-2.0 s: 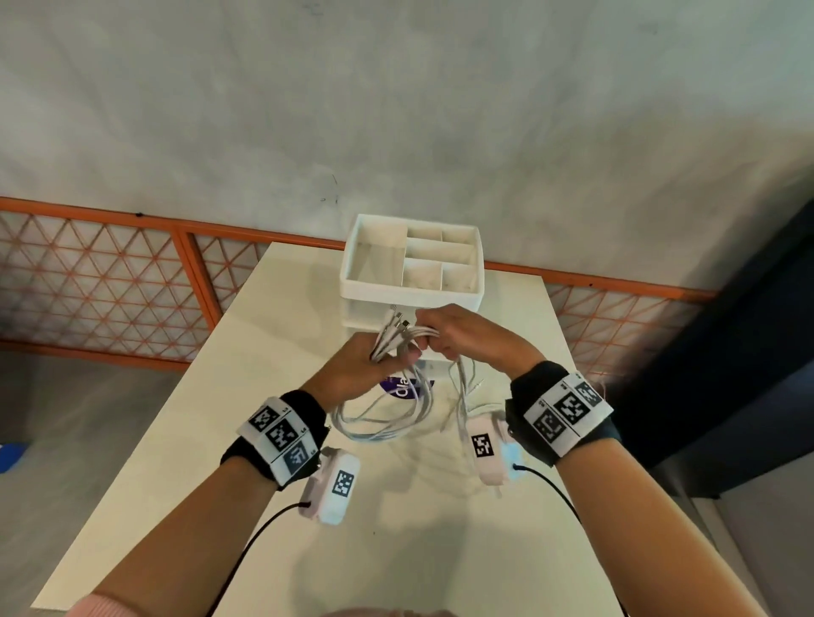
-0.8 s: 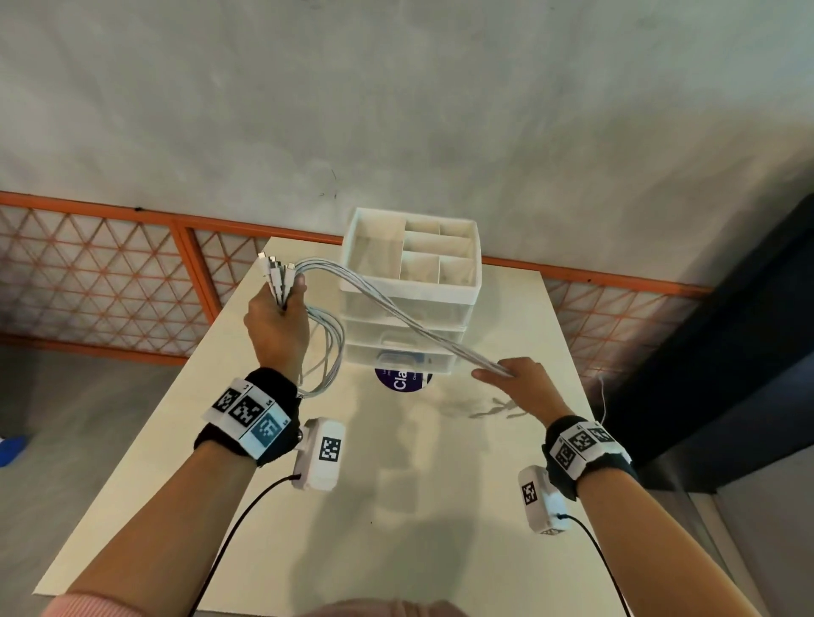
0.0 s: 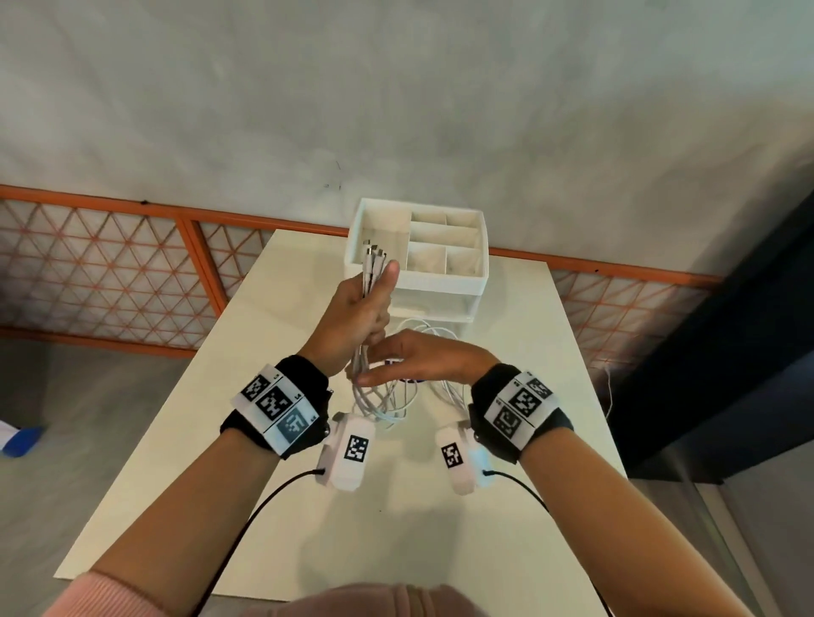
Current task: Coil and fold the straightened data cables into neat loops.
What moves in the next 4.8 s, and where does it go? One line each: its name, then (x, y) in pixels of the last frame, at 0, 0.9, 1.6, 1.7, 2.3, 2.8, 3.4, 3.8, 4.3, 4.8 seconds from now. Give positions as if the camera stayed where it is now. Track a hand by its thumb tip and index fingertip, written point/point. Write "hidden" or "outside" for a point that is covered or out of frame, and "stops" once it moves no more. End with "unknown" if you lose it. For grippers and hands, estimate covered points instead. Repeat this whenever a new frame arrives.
bundle of white data cables: (375, 360) (401, 348) (399, 336) (398, 334) (399, 345) (405, 351) (403, 347) (401, 342) (391, 319) (362, 296)
left hand: (398, 264)/(366, 298) (377, 292)/(399, 355) (381, 287)/(390, 320) (405, 298)/(407, 315) (419, 314)/(417, 338) (427, 332)/(423, 355) (440, 328)/(419, 356) (428, 321)/(420, 341) (412, 283)/(418, 315) (353, 252)/(381, 288)
right hand: (356, 382)/(356, 383) (400, 292)/(432, 305) (418, 273)/(424, 317) (413, 272)/(402, 320) (413, 287)/(394, 260) (412, 290)/(392, 286) (412, 282)/(388, 264) (413, 274)/(412, 274) (399, 288)/(400, 291) (374, 301)/(374, 331)

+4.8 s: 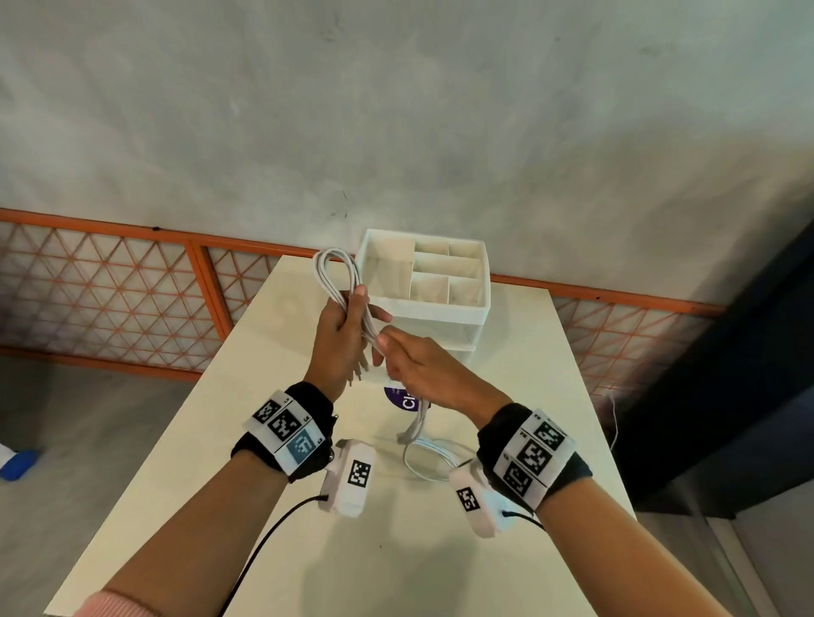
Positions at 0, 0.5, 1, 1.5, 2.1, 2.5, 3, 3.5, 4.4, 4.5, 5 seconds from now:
bundle of white data cables: (366, 328) (370, 326) (369, 350) (385, 364) (391, 369) (394, 365) (407, 367) (397, 349) (394, 332) (390, 331) (386, 326)
left hand: (359, 285)/(386, 320) (373, 280)/(388, 306) (384, 302)/(375, 337) (415, 326)/(395, 353) (425, 328)/(412, 354) (414, 313)/(422, 349) (422, 317)/(441, 351) (398, 304)/(422, 336) (372, 294)/(379, 319) (379, 289)/(396, 312) (383, 281)/(400, 310)
right hand: (379, 333)/(378, 362) (381, 329)/(379, 361) (399, 308)/(405, 303) (410, 294)/(383, 271) (381, 259)/(397, 290) (403, 264)/(386, 299) (406, 267)/(405, 263) (411, 287)/(411, 312) (412, 287)/(410, 299) (397, 290)/(398, 301) (384, 292)/(390, 302)

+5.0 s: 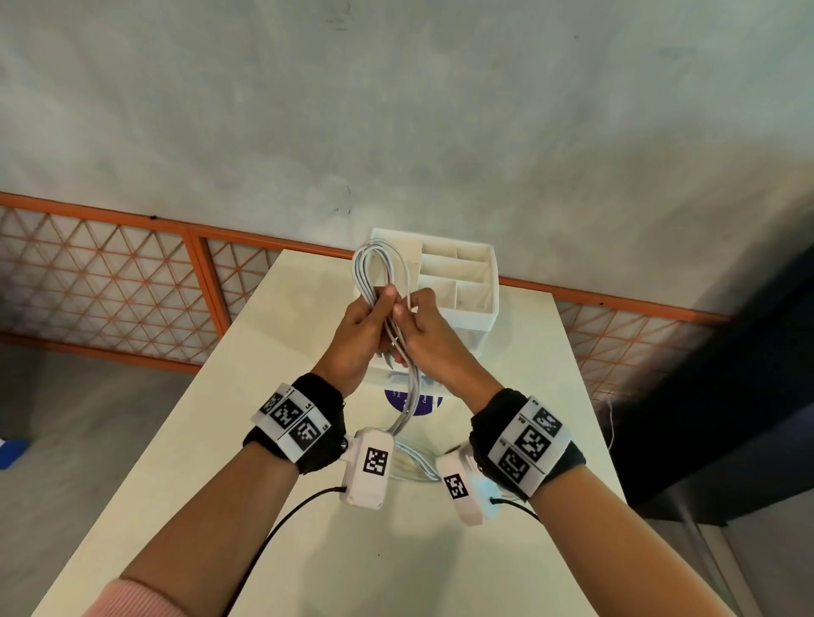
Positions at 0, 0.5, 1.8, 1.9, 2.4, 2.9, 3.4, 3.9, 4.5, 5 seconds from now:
bundle of white data cables: (394, 333) (396, 331) (379, 326) (373, 316) (364, 333) (357, 329) (388, 322) (413, 333) (410, 349) (426, 363)
left hand: (393, 286)/(409, 317) (396, 287)/(410, 308) (365, 279)/(380, 303) (357, 272)/(376, 299) (348, 268)/(364, 297) (342, 258)/(352, 283) (403, 291)/(400, 320) (422, 307)/(441, 340) (423, 332)/(421, 358) (430, 314)/(437, 374)
right hand: (394, 298)/(399, 308) (404, 301)/(412, 302) (391, 348)/(399, 357) (393, 322)/(394, 351) (390, 356)/(377, 405) (421, 366)/(444, 404) (419, 339)/(432, 345) (418, 342)/(438, 319) (444, 312)/(467, 350) (434, 294)/(442, 284)

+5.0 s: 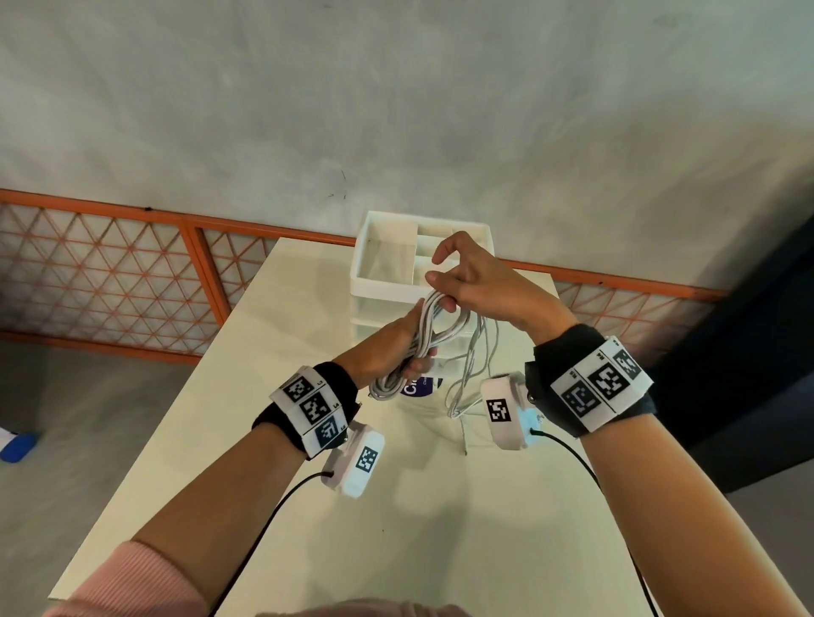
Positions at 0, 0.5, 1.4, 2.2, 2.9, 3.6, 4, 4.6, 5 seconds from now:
bundle of white data cables: (422, 341) (433, 348) (410, 321) (377, 297) (366, 271) (362, 283) (333, 287) (393, 292) (410, 322)
left hand: (425, 292)/(434, 352) (443, 334)/(446, 369) (432, 293)/(440, 307) (381, 265)/(397, 292) (368, 246)/(384, 269) (367, 251)/(376, 265) (322, 247)/(331, 264) (413, 259)/(417, 286) (448, 300)/(445, 335)
right hand: (428, 271)/(436, 262) (423, 288)/(449, 279) (428, 263)/(402, 282) (397, 311)/(398, 313) (379, 313)/(373, 299) (383, 339)/(360, 309) (396, 369)/(370, 321) (411, 318)/(435, 286) (415, 348)/(449, 281)

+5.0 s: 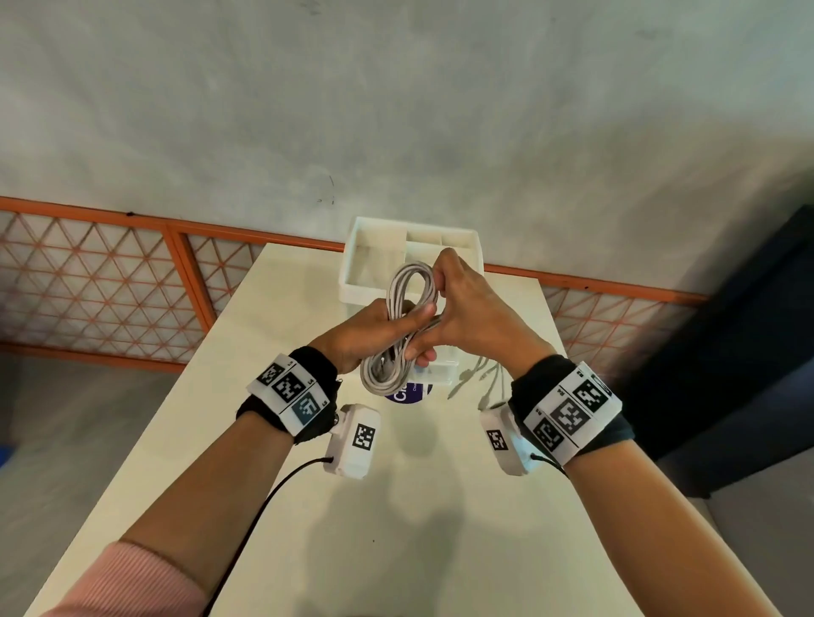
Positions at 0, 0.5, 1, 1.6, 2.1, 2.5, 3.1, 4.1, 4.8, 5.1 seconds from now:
bundle of white data cables: (399, 329) (401, 345) (399, 347) (396, 366) (408, 374) (412, 376) (403, 344) stops
left hand: (437, 307)/(435, 342) (421, 394)/(423, 370) (425, 380)/(421, 365) (422, 337)/(419, 382) (416, 318)/(425, 388) (450, 392)/(428, 388) (431, 341)/(420, 353) (432, 364)/(441, 343) (442, 327)/(441, 337) (444, 336)/(436, 342)
right hand: (405, 356)/(438, 288) (421, 366)/(448, 317) (440, 317)/(468, 344) (443, 332)/(461, 353) (428, 331)/(437, 338) (420, 323)/(430, 332) (454, 289)/(450, 309) (420, 349)/(413, 323) (389, 382)/(387, 338) (388, 382)/(378, 356)

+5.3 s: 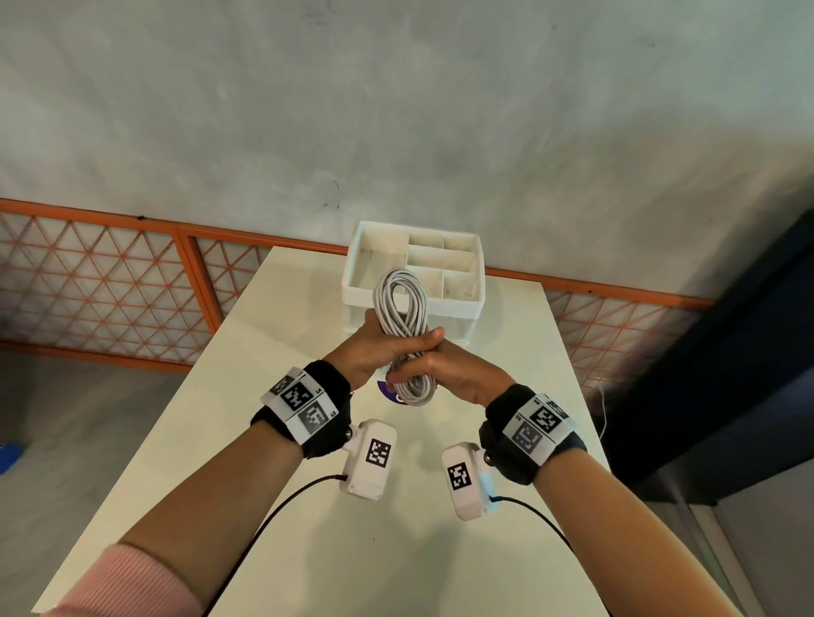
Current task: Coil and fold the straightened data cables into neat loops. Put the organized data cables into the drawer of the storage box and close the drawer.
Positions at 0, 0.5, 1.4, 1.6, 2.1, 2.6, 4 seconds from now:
bundle of white data cables: (406, 336) (398, 351) (396, 400) (405, 399) (446, 403) (467, 388) (412, 362)
clear plastic drawer: (428, 374) (428, 374) (428, 374) (428, 374) (428, 374) (396, 360) (383, 379)
left hand: (440, 329)/(434, 332) (406, 303)/(404, 283) (395, 327)/(391, 354) (394, 316)/(393, 351) (402, 331)/(418, 359) (391, 355)/(407, 369) (387, 379)/(400, 392)
right hand: (389, 380)/(374, 348) (385, 391)/(394, 386) (374, 409)/(387, 430) (387, 391)/(389, 421) (429, 391)/(438, 425) (449, 382)/(460, 412) (398, 358)/(420, 346)

